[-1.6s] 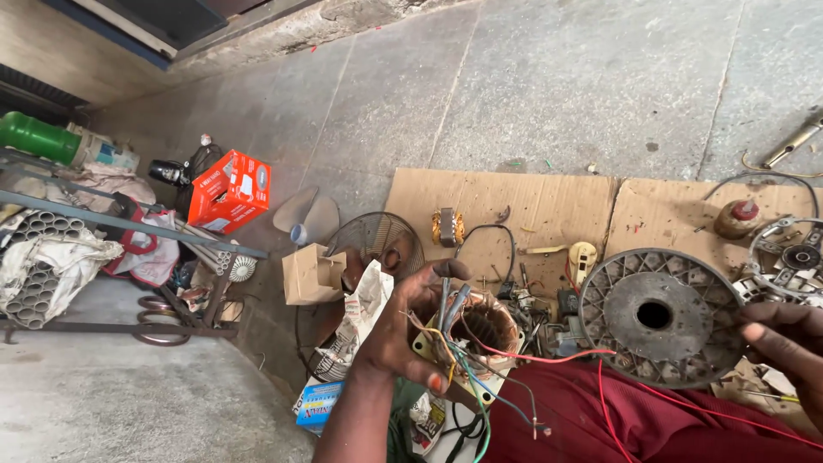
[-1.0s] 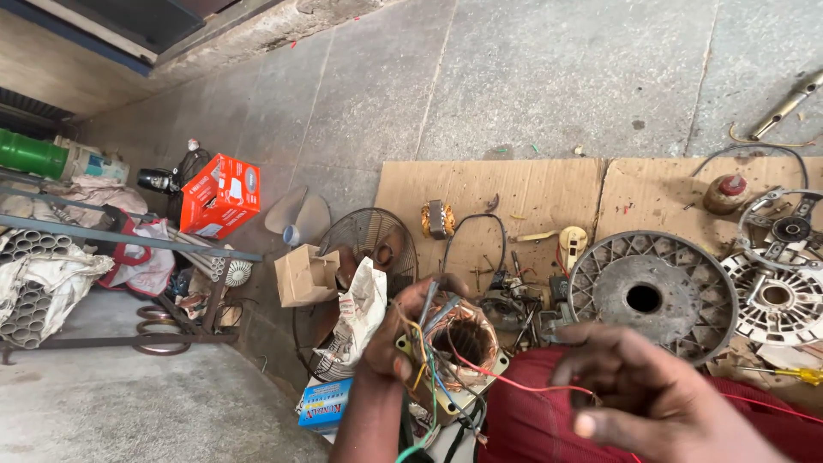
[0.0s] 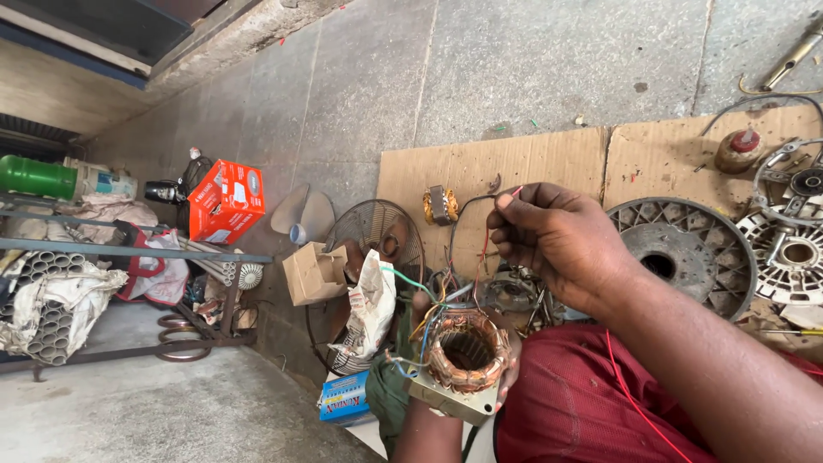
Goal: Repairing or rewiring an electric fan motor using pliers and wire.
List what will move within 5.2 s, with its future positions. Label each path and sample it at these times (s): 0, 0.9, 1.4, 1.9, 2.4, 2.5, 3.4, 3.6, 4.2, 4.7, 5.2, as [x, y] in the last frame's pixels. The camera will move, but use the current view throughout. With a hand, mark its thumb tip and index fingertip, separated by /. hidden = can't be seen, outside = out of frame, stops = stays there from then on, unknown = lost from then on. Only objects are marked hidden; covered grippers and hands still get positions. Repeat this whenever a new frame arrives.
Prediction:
copper-wound motor stator with coloured leads: [463, 361] [462, 357] [457, 356] [462, 363] [506, 325] [513, 324] [572, 281] [572, 294] [576, 293] [651, 269] [646, 283]
left hand: [405, 303]/[516, 340] [426, 302]/[512, 368] [452, 317]/[510, 372] [438, 298]/[486, 323] [481, 268]/[553, 321] [483, 268]/[562, 318] [499, 305]/[487, 275] [528, 309]/[516, 271] [536, 287]/[534, 271] [535, 302]/[546, 288] [567, 309]/[586, 304]
right hand: [509, 198]/[500, 205] [516, 228]/[507, 231] [521, 272]/[510, 262] [478, 438]/[491, 307] [547, 360]/[514, 328] [561, 348]/[522, 324] [624, 256]/[546, 255] [627, 248]/[538, 268] [629, 246]/[545, 305] [646, 320]/[658, 269] [653, 333]/[658, 246]

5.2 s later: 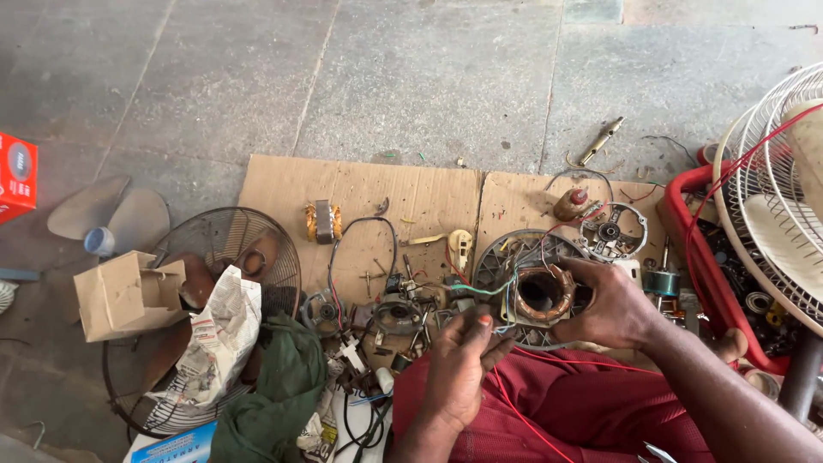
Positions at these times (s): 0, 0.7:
left hand: [486, 317]/[497, 313] [474, 330]/[485, 331]
right hand: [553, 330]/[547, 262] [700, 306]/[692, 258]

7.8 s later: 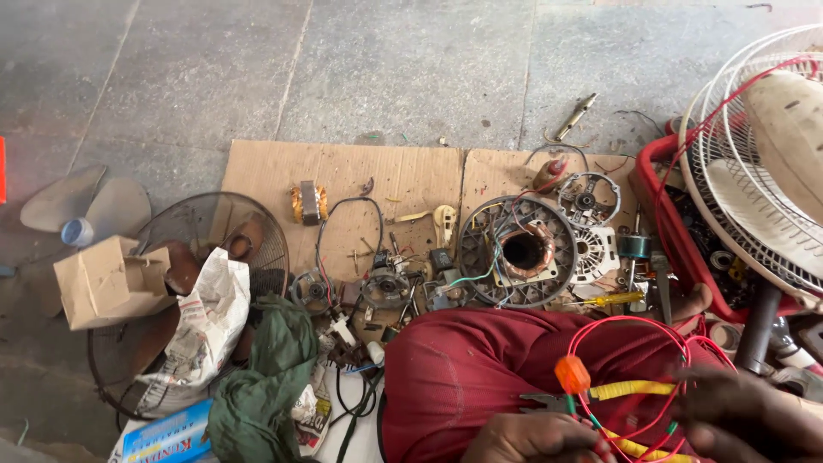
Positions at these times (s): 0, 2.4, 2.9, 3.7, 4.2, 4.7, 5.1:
red test lead wire: [602, 431] hidden hidden [482, 386] [425, 369] [449, 380] [450, 380]
red test lead wire: [669, 334] hidden hidden [541, 376] [595, 361] [553, 368] [537, 375]
right hand: [713, 398]/[686, 364] outside outside [553, 423]/[520, 405] [618, 392]/[612, 383] [575, 393]/[585, 402] [555, 394]/[568, 408]

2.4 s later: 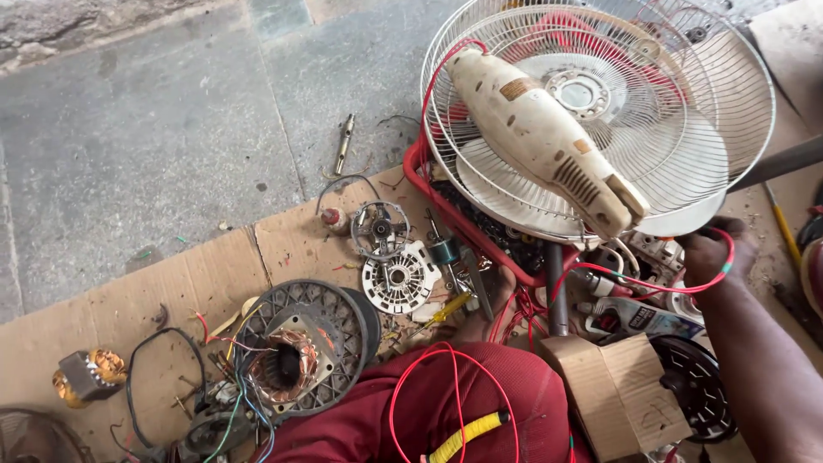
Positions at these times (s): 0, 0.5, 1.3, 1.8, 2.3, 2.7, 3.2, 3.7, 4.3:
red test lead wire: hidden hidden outside [424, 427] outside outside stops
right hand: [677, 228]/[701, 220] [647, 261]/[676, 246] outside [452, 455]/[445, 445] outside outside outside stops

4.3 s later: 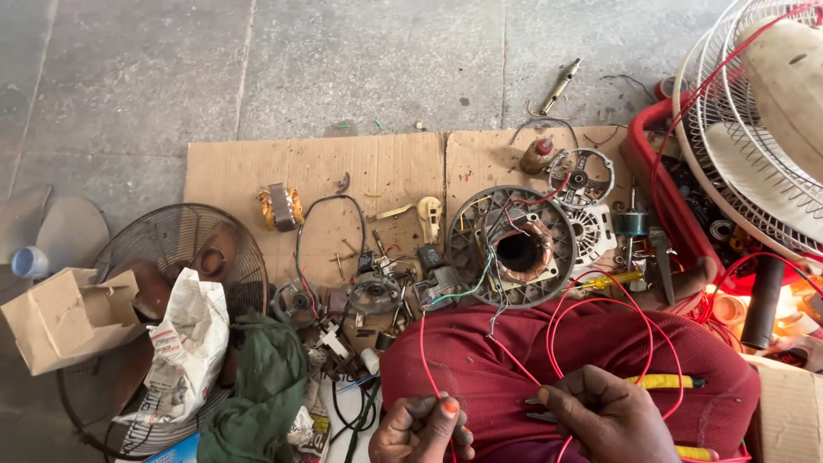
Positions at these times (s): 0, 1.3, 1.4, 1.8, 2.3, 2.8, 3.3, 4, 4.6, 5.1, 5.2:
red test lead wire: [431, 379] [464, 386] [464, 386] [339, 362] [388, 385] [393, 378] stops
red test lead wire: [527, 373] [528, 374] [528, 374] [528, 372] [526, 368] [527, 370] [528, 373] [539, 376] [549, 377] [536, 372] [536, 372]
left hand: [450, 402]/[445, 403] [474, 415]/[463, 426] [475, 415]/[464, 425] [342, 379]/[345, 388] [420, 245]/[425, 249] [428, 237]/[428, 240] stops
right hand: [552, 396]/[551, 396] [548, 393]/[553, 397] [548, 392]/[553, 396] [546, 391]/[550, 395] [550, 393]/[554, 393] [548, 391]/[554, 393] [546, 390]/[554, 395] [564, 397]/[579, 408] [579, 402]/[598, 411] [558, 394]/[567, 399] [558, 393]/[567, 398]

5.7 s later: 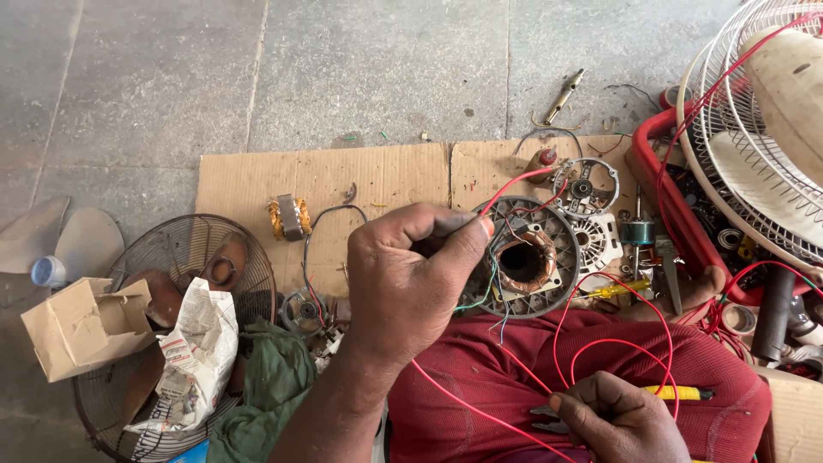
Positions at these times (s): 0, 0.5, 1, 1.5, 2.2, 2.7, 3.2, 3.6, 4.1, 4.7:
red test lead wire: [427, 378] [425, 376] [424, 374] [424, 373] [386, 389] stops
red test lead wire: [539, 382] [538, 381] [537, 380] [536, 381] [641, 318] [636, 196] [624, 192] stops
left hand: [484, 224]/[483, 226] [478, 222]/[477, 229] [475, 218]/[473, 228] [471, 218]/[472, 225] [402, 240]/[404, 246] [429, 243]/[426, 247] stops
right hand: [561, 403]/[570, 410] [560, 404]/[567, 407] [560, 403]/[567, 407] [559, 405]/[567, 410] [675, 350]/[669, 341] [671, 221]/[668, 211] [655, 217]/[656, 208] [657, 219]/[659, 209] stops

